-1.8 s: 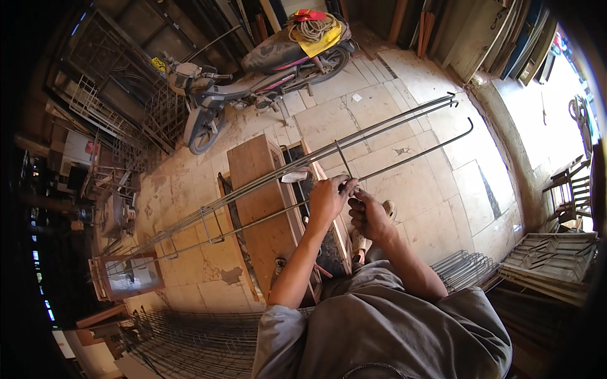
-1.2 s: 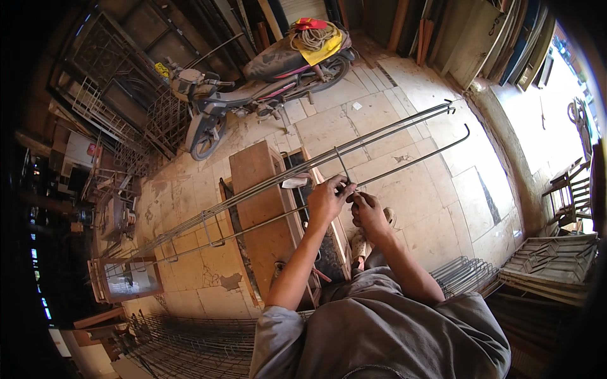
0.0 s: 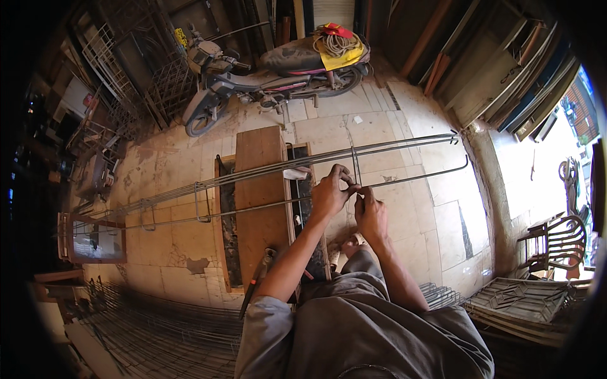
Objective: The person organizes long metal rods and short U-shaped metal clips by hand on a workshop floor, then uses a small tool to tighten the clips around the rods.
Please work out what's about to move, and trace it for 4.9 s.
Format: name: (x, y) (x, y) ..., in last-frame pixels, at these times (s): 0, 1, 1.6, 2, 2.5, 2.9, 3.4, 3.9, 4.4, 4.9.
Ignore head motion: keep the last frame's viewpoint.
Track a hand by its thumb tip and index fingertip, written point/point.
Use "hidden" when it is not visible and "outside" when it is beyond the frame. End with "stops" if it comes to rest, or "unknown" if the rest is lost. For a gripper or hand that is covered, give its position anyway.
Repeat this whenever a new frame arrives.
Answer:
thin tie wire: (359, 189) (357, 189) (357, 189) (358, 188) (360, 190) hidden hidden hidden (372, 170) (357, 193)
left hand: (361, 187)/(348, 174) (355, 186)/(349, 184) (351, 195)/(355, 185) (353, 194)/(357, 183) (357, 195)/(357, 188) (356, 194)/(354, 188) (354, 193)/(354, 181) (353, 195)/(356, 188) (350, 202)/(355, 191) (349, 201)/(353, 189)
right hand: (359, 199)/(360, 191) (358, 198)/(361, 193) (360, 197)/(361, 194) (361, 194)/(363, 192) (365, 196)/(367, 194) (362, 174)/(364, 168) (355, 165)/(352, 154) (361, 167)/(354, 147) (380, 205)/(381, 192) (355, 200)/(355, 190)

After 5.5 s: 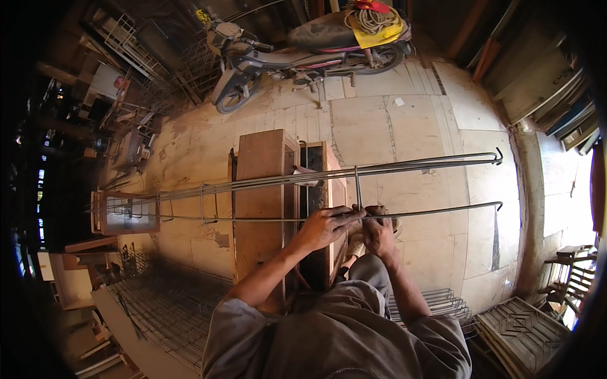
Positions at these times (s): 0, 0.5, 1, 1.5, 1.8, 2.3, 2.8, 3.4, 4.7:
long hooked steel rod: (296, 220) (296, 221) (298, 211) (279, 223) (276, 223) (280, 220) (273, 221) (288, 219) (325, 208)
thin tie wire: (365, 215) (365, 223) hidden hidden hidden hidden hidden (374, 201) (372, 225)
left hand: (354, 224)/(365, 211) (356, 223)/(366, 213) (349, 223)/(350, 212) (347, 203)/(356, 202) (348, 199)/(360, 190) (346, 191)/(352, 194) (367, 189)/(366, 194) (360, 196)/(359, 189) (361, 176)/(363, 155)
right hand: (366, 225)/(359, 214) (363, 242)/(368, 237) (331, 229)/(330, 221) (365, 225)/(373, 207) (358, 220)/(359, 208) (357, 221)/(357, 213) (351, 226)/(350, 216) (373, 231)/(362, 219) (501, 194)/(501, 203)

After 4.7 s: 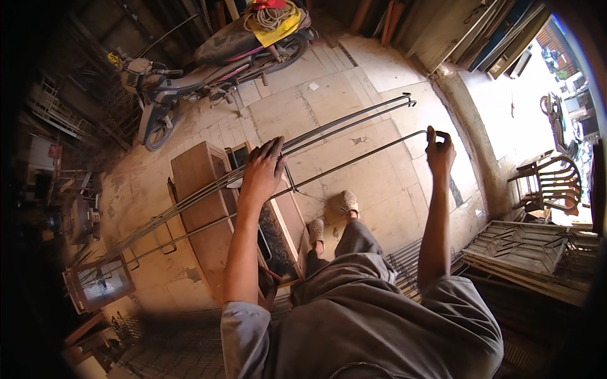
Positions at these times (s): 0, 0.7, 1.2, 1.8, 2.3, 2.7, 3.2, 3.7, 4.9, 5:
long hooked steel rod: (267, 200) (260, 204) (260, 202) (263, 202) (246, 209) (244, 209) (241, 209) (239, 211) (246, 210) (249, 207)
thin tie wire: (311, 197) (311, 197) (311, 197) (311, 197) (308, 191) (312, 191) (299, 188) (297, 191) (309, 196) (312, 195)
left hand: (285, 157)/(281, 137) (278, 170)/(272, 147) (281, 172)/(275, 147) (290, 203)/(286, 183) (296, 190)/(293, 182) stops
right hand: (427, 129)/(432, 138) (423, 126)/(417, 121) (426, 126)/(419, 118) (428, 125)/(418, 119) (429, 127)/(421, 118) (431, 129)/(434, 123) (305, 189)/(303, 181) (301, 188)/(302, 182) (345, 159)/(349, 148) (430, 128)/(437, 128)

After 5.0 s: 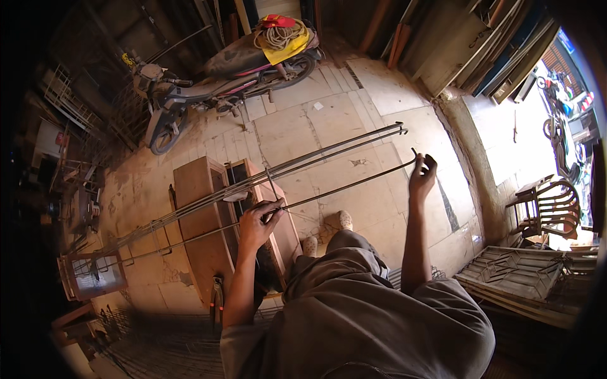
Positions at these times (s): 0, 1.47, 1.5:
right hand: (418, 156)/(425, 155) (414, 151)/(407, 147) (414, 152)/(407, 147)

